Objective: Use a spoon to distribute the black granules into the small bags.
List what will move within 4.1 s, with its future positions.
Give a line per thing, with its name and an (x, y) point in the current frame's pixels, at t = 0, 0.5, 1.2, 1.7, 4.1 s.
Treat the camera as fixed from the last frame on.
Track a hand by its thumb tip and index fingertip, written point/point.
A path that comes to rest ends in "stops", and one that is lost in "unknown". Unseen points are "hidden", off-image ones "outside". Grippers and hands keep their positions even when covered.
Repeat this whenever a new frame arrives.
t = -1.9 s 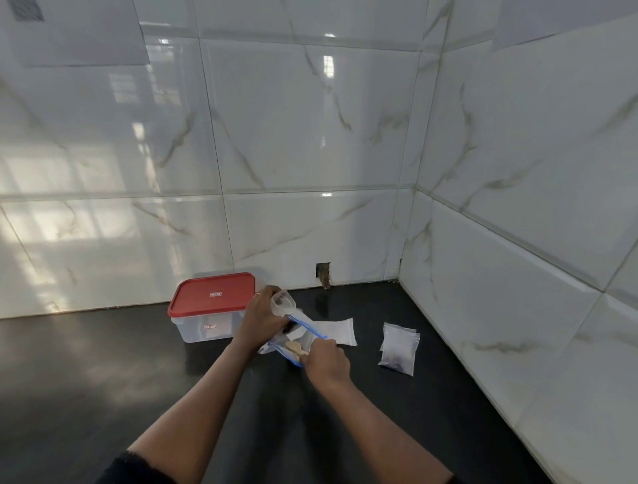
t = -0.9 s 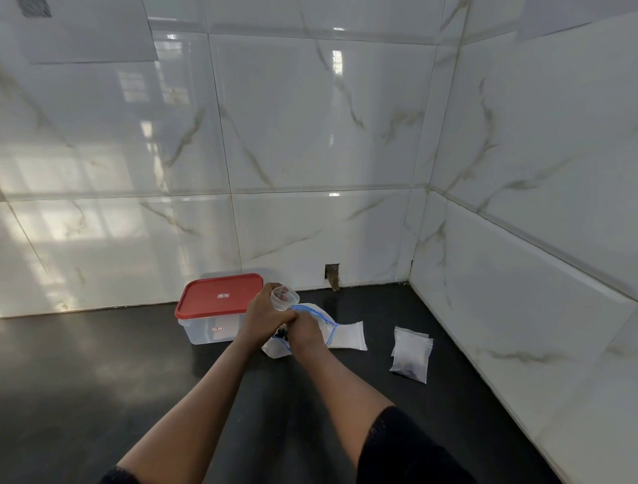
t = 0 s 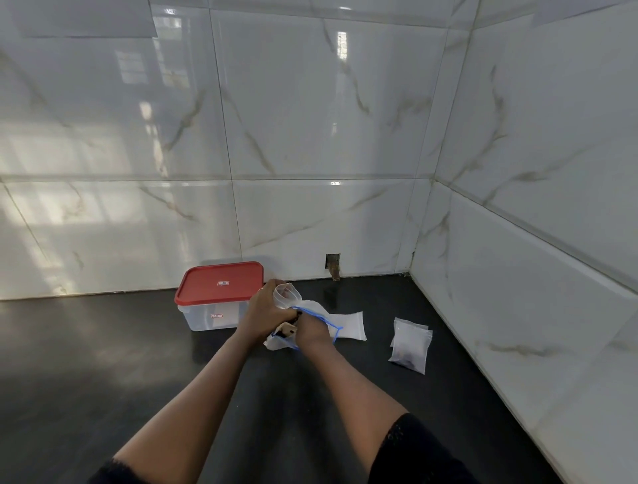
wooden spoon: (288, 330) (281, 336) (295, 326) (326, 320) hidden
left hand: (298, 311)/(287, 285) (293, 311)/(281, 285) (301, 305)/(286, 283) (306, 308)/(286, 284) (300, 293)/(291, 273)
right hand: (298, 321)/(299, 318) (287, 325)/(290, 326) (313, 314)/(321, 311) (358, 308)/(348, 308) (304, 313)/(306, 305)

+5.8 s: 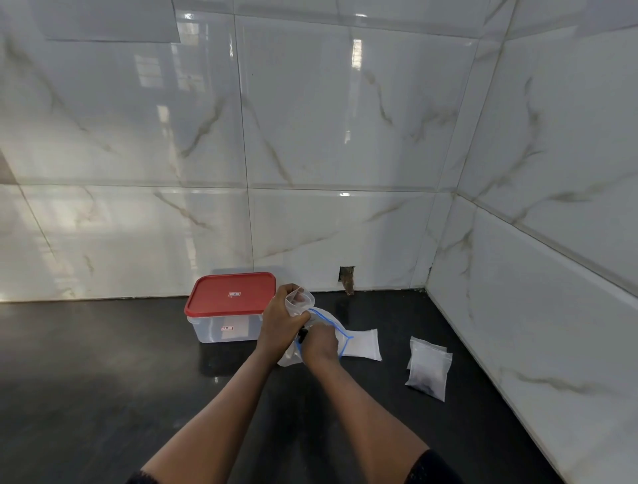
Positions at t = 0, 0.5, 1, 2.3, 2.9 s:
wooden spoon: hidden (310, 334) (303, 340) (314, 335) (357, 318)
left hand: (308, 312)/(299, 289) (310, 313)/(299, 288) (308, 315)/(299, 290) (314, 316)/(302, 292) (322, 322)/(301, 293)
right hand: (309, 331)/(312, 327) (319, 331)/(323, 326) (319, 328)/(314, 325) (326, 330)/(336, 325) (391, 303)/(381, 307)

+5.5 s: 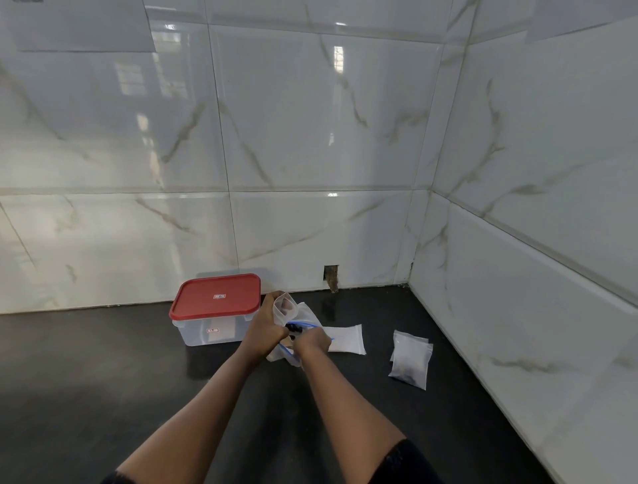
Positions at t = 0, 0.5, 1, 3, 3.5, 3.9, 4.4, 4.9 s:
wooden spoon: hidden (281, 340) (295, 336) (310, 330) (300, 332) (293, 334) (285, 336) (299, 331)
left hand: (292, 332)/(287, 296) (286, 330)/(281, 294) (294, 328)/(285, 294) (292, 321)/(281, 294) stops

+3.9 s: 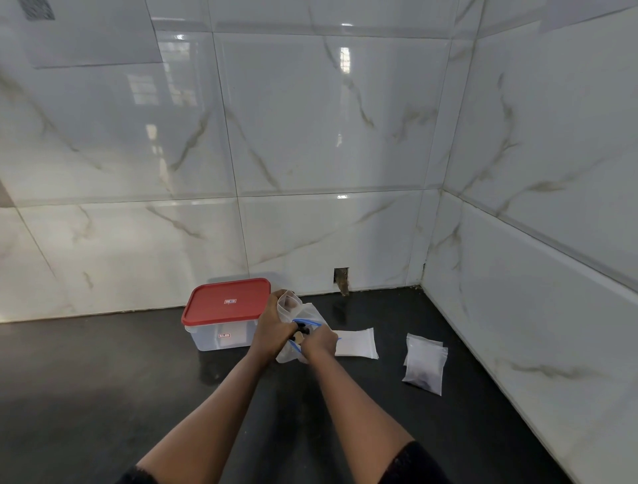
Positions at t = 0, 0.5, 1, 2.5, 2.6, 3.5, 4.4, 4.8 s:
wooden spoon: (304, 338) (295, 341) (309, 336) (335, 297) (350, 308) hidden hidden hidden
large clear bag with blue zipper: (303, 329) (300, 330) (308, 331) (323, 333) (322, 332) (317, 337) (306, 345) (306, 345)
small clear zip bag: (289, 305) (288, 306) (291, 306) (301, 313) (300, 312) (316, 322) (384, 324) (397, 332)
left hand: (298, 325)/(292, 295) (297, 325)/(289, 296) (301, 325)/(292, 295) (318, 327)/(298, 302) (317, 327)/(296, 301) (330, 348)/(312, 307) (369, 299)/(370, 299) (380, 306)/(384, 306)

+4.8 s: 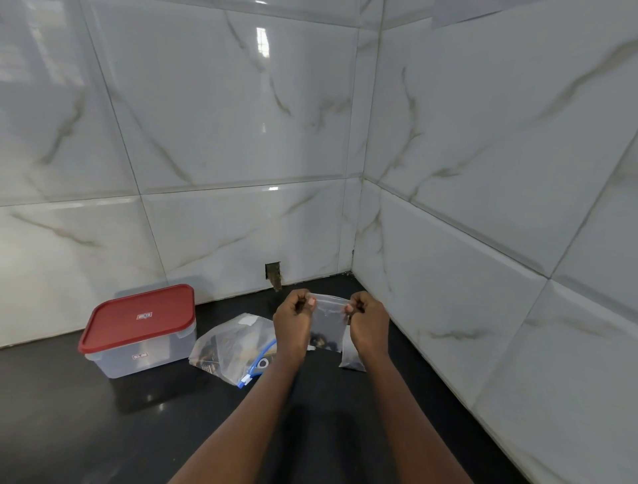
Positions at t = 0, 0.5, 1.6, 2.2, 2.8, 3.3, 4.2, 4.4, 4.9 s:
small clear zip bag: (328, 322) (324, 323) (341, 335) (355, 360) (359, 363) stops
small clear zip bag: (297, 336) (297, 336) (297, 336) (297, 336) (297, 336) (296, 328) (311, 310) (312, 314) (309, 333)
left hand: (311, 298)/(315, 298) (311, 300)/(313, 299) (340, 315)/(340, 310) (340, 335)/(343, 334) (340, 341)/(344, 341) (311, 333)/(309, 323) (306, 312)/(306, 314) (312, 302)/(317, 309) (307, 319)/(313, 321)
right hand: (358, 316)/(345, 309) (341, 306)/(335, 306) (353, 318)/(344, 314) (372, 347)/(362, 341) (379, 351)/(374, 347) (349, 339)/(344, 325) (323, 313)/(323, 312) (316, 314)/(318, 313) (312, 316)/(317, 314)

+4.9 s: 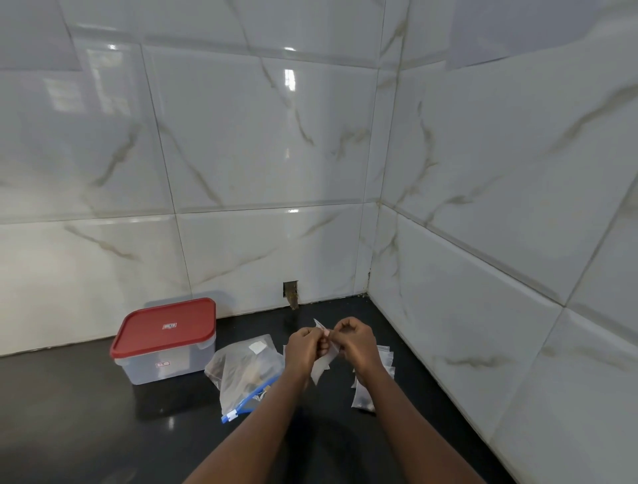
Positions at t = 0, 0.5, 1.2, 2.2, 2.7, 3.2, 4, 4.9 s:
wooden spoon: (283, 379) (283, 379) (283, 379) (283, 379) (253, 378) hidden hidden (242, 366)
large clear bag with blue zipper: (244, 374) (244, 374) (244, 374) (257, 381) (261, 359) (248, 353) (253, 327) (258, 344)
small clear zip bag: (323, 351) (325, 360) (324, 345) (276, 341) (242, 348) (229, 342) (223, 334) (220, 340)
left hand: (321, 337)/(328, 339) (321, 338)/(317, 351) (329, 369)/(325, 319) (294, 359)/(278, 319) (255, 362)/(244, 326) (232, 360)/(225, 327) (235, 350)/(222, 327) (229, 358)/(218, 328)
right hand: (327, 334)/(332, 333) (336, 331)/(328, 330) (331, 349)/(322, 330) (300, 378)/(294, 379) (261, 380)/(262, 363) (260, 343)/(258, 340) (271, 317)/(263, 318) (246, 364)/(260, 352)

